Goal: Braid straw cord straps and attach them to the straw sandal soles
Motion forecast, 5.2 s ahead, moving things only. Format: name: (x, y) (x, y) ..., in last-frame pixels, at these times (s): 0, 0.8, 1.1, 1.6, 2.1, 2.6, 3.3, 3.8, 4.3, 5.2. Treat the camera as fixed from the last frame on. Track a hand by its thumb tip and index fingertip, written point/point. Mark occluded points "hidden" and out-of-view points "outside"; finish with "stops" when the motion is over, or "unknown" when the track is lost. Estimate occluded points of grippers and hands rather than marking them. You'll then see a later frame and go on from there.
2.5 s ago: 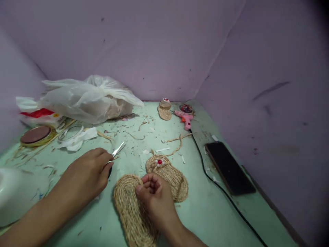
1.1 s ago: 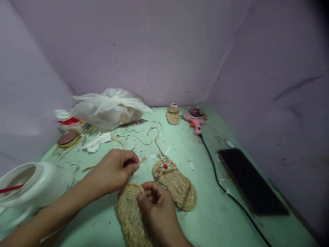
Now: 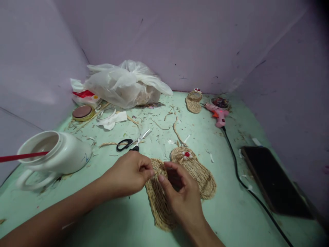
plain woven straw sandal sole: (161, 195) (156, 192) (156, 192) (159, 194) (160, 202) stops
braided straw cord strap: (154, 172) hidden hidden (153, 162) (157, 169) (158, 169) stops
left hand: (154, 173)/(148, 181) (141, 162)/(136, 171) (148, 163)/(142, 171) (152, 165)/(148, 173) (156, 171)/(154, 177) (156, 172)/(155, 178) (156, 172)/(154, 178) (154, 171)/(152, 177) (158, 172)/(154, 177) (153, 172)/(151, 180)
right hand: (161, 176)/(163, 165) (147, 245)/outside (162, 191)/(158, 193) (164, 174)/(164, 167) (161, 173)/(162, 174) (160, 174)/(161, 175) (160, 174)/(161, 174) (159, 174)/(160, 175) (160, 173)/(161, 174) (162, 171)/(162, 174)

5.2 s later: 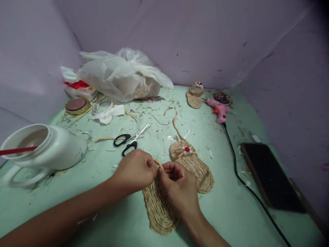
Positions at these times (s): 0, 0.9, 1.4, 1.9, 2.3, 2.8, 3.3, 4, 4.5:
plain woven straw sandal sole: (159, 198) (158, 197) (159, 194) (163, 202) (164, 208) (162, 225) (159, 227) (162, 221) (173, 210)
braided straw cord strap: (158, 163) (157, 163) (156, 159) (157, 168) (161, 175) (159, 181) (159, 180) (159, 181) (165, 172)
left hand: (152, 168)/(149, 177) (153, 169)/(153, 175) (153, 161)/(152, 158) (154, 169)/(155, 169) (158, 176)/(157, 175) (159, 187)/(160, 183) (158, 182)/(159, 185) (157, 182)/(158, 181) (161, 180)/(166, 169)
right hand: (161, 168)/(160, 170) (161, 169)/(160, 169) (162, 169)/(161, 168) (166, 172)/(158, 171) (169, 178)/(160, 182) (174, 193)/(167, 192) (170, 188)/(168, 189) (183, 185)/(188, 199) (170, 185)/(168, 183)

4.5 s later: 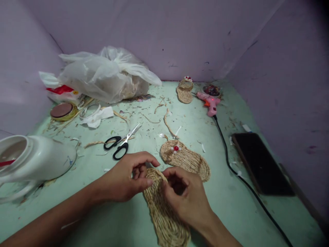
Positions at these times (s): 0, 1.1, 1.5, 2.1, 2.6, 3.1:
black-handled scissors: (122, 142) (122, 142) (126, 140) (124, 141) (115, 144) (133, 198)
braided straw cord strap: (156, 172) (156, 175) (131, 175) stops
left hand: (151, 180)/(157, 169) (147, 176)/(151, 177) (120, 146)/(123, 145) (121, 148)/(117, 150) (115, 156)/(111, 151) (115, 213)/(133, 195)
right hand: (161, 184)/(160, 182) (157, 179)/(157, 179) (158, 176)/(160, 176) stops

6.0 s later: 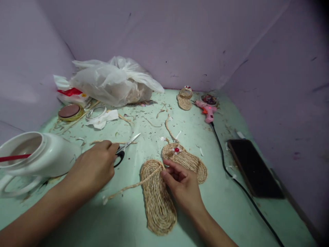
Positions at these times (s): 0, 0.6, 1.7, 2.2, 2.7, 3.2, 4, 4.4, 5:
plain woven straw sandal sole: (158, 197) (148, 186) (153, 195) (159, 185) (155, 192) (153, 188) (154, 188) (154, 188) (156, 193)
braided straw cord strap: (135, 185) (140, 173) (142, 161) (142, 155) (147, 150) (148, 160) (146, 161) (146, 162) (146, 163)
left hand: (120, 156)/(124, 152) (149, 160)/(155, 160) (149, 159)/(147, 160) (132, 160)/(136, 161) (144, 160)/(141, 157) (144, 163)/(145, 167) (144, 165)/(146, 163) (144, 164)/(144, 164) (141, 170)/(144, 158)
right hand: (161, 171)/(162, 162) (154, 166)/(152, 156) (155, 172)/(156, 166) (166, 162)/(168, 156) (159, 168)/(163, 161) (156, 168)/(159, 160) (160, 175)/(162, 169) (160, 169)/(162, 156) (160, 175)/(157, 164)

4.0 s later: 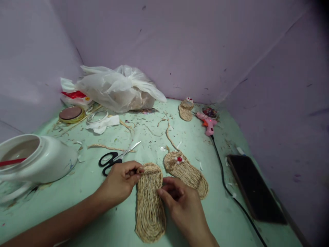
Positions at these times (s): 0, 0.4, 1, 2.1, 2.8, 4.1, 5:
plain woven straw sandal sole: (151, 202) (151, 203) (152, 209) (151, 215) (148, 214) (152, 206) (154, 203)
braided straw cord strap: (145, 172) (144, 173) (144, 175) (142, 183) (141, 180) (147, 175) (147, 171)
left hand: (142, 176)/(144, 174) (142, 176)/(142, 175) (139, 182)/(143, 169) (146, 175)/(145, 179) (145, 173)/(145, 178) (143, 184)/(143, 183) (145, 184)/(141, 181)
right hand: (158, 189)/(160, 182) (159, 182)/(161, 167) (158, 189)/(156, 176) (161, 186)/(155, 179) (155, 192)/(153, 178) (157, 185)/(161, 174) (159, 184)/(163, 171)

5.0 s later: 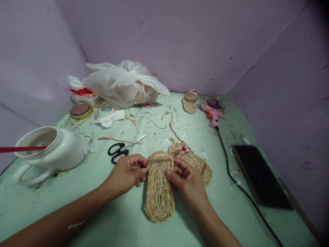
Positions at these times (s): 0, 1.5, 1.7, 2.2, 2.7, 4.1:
plain woven straw sandal sole: (160, 187) (153, 188) (152, 187) (161, 186) (160, 185) (157, 187)
left hand: (151, 171)/(147, 168) (154, 171)/(148, 167) (154, 168)/(147, 167) (154, 168)/(155, 162) (147, 163)/(155, 166) (148, 163)/(144, 162)
right hand: (164, 170)/(167, 160) (172, 167)/(167, 167) (173, 166)/(169, 161) (169, 165)/(171, 155) (168, 166)/(172, 155) (166, 169)/(169, 157)

